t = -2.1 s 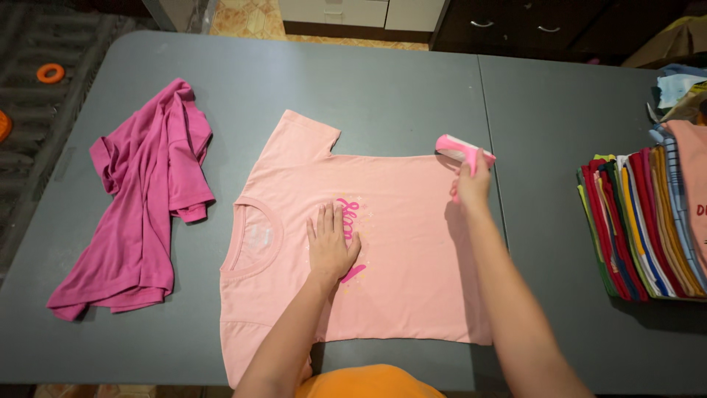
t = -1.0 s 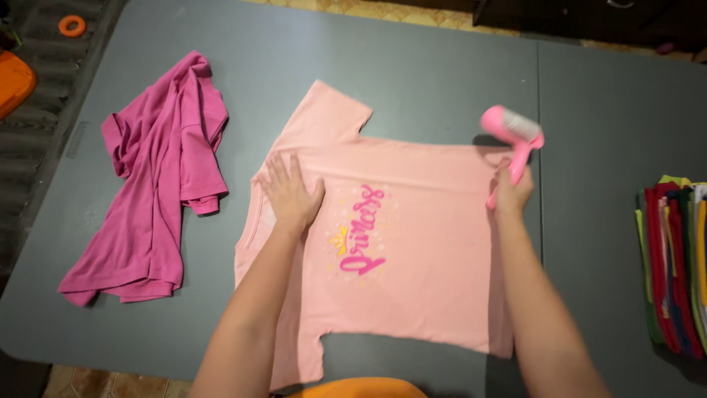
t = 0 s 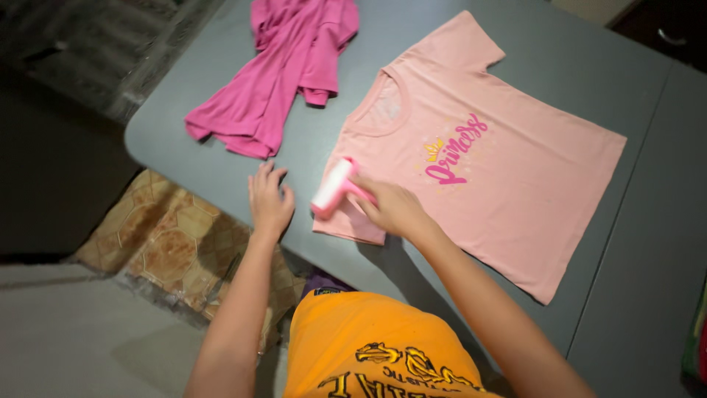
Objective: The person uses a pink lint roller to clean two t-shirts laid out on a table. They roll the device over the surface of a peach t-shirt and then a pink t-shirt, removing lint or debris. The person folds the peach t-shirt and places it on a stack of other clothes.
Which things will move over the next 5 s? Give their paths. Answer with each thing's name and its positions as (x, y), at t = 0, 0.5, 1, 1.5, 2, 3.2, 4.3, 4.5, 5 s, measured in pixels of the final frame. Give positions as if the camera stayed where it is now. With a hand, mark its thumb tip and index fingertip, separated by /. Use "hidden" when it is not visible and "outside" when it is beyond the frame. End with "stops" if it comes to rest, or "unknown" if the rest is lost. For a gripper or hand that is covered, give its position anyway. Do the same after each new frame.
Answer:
pink lint roller: (340, 188) (368, 221) (347, 218) (327, 215) (313, 215) (361, 225) (356, 201) (322, 178) (373, 243)
left hand: (285, 186)/(283, 171) (283, 186)/(269, 166) (283, 187)/(269, 168) (281, 187)/(267, 168) (279, 186)/(265, 168) (318, 235)/(302, 205) (315, 237)/(297, 204) (314, 237)/(292, 200) (305, 232)/(293, 203)
right hand: (358, 200)/(356, 181) (386, 228)/(379, 205) (374, 220)/(370, 206) (351, 219)/(347, 208) (335, 218)/(332, 206) (384, 231)/(383, 218) (365, 198)/(368, 186) (330, 182)/(334, 171) (391, 244)/(389, 229)

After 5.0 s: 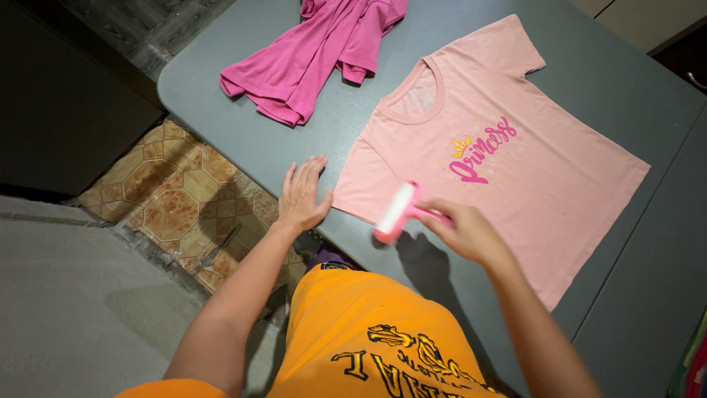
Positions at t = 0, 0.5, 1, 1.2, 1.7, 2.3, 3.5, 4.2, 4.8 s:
pink lint roller: (403, 212) (398, 204) (369, 189) (406, 212) (374, 192) (368, 163) (431, 150) (448, 90) (454, 106)
left hand: (329, 192)/(323, 159) (319, 183)/(318, 159) (327, 187)/(321, 164) (331, 189)/(323, 166) (337, 191)/(324, 164) (338, 198)/(326, 162) (389, 153)/(380, 120) (384, 149)/(378, 118) (384, 145)/(380, 114)
right hand: (424, 215)/(421, 202) (415, 205)/(411, 195) (388, 192)/(386, 181) (421, 214)/(418, 203) (392, 198)/(390, 185) (384, 167)/(384, 155) (442, 150)/(445, 141) (455, 105)/(463, 92) (465, 127)/(470, 115)

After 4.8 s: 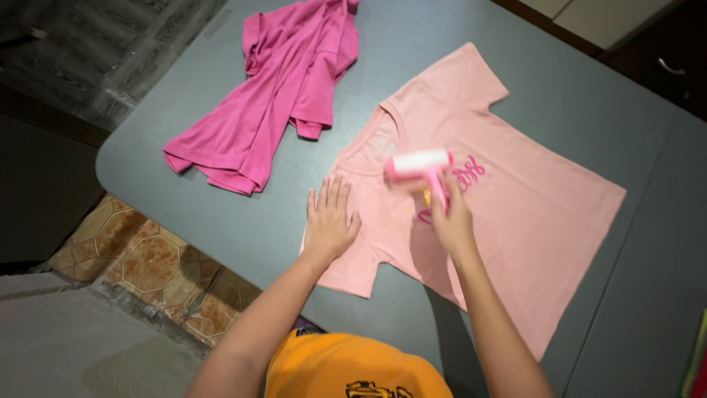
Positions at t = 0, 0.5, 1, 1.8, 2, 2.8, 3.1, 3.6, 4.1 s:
pink lint roller: (422, 169) (431, 194) (461, 283) (436, 265) (482, 295) (574, 344) (539, 302) (593, 349) (588, 279)
left hand: (355, 215)/(346, 183) (364, 210)/(350, 178) (355, 217)/(339, 182) (415, 220)/(409, 195) (443, 226)/(438, 202) (469, 250)/(460, 213) (498, 271)/(502, 236) (508, 356)/(528, 341) (514, 379)/(535, 350)
right hand: (436, 192)/(441, 175) (450, 221)/(452, 203) (491, 298)/(485, 283) (466, 285)/(457, 271) (517, 319)/(507, 302) (609, 367)/(593, 352) (574, 334)/(562, 320) (604, 391)/(610, 366) (577, 303)/(593, 289)

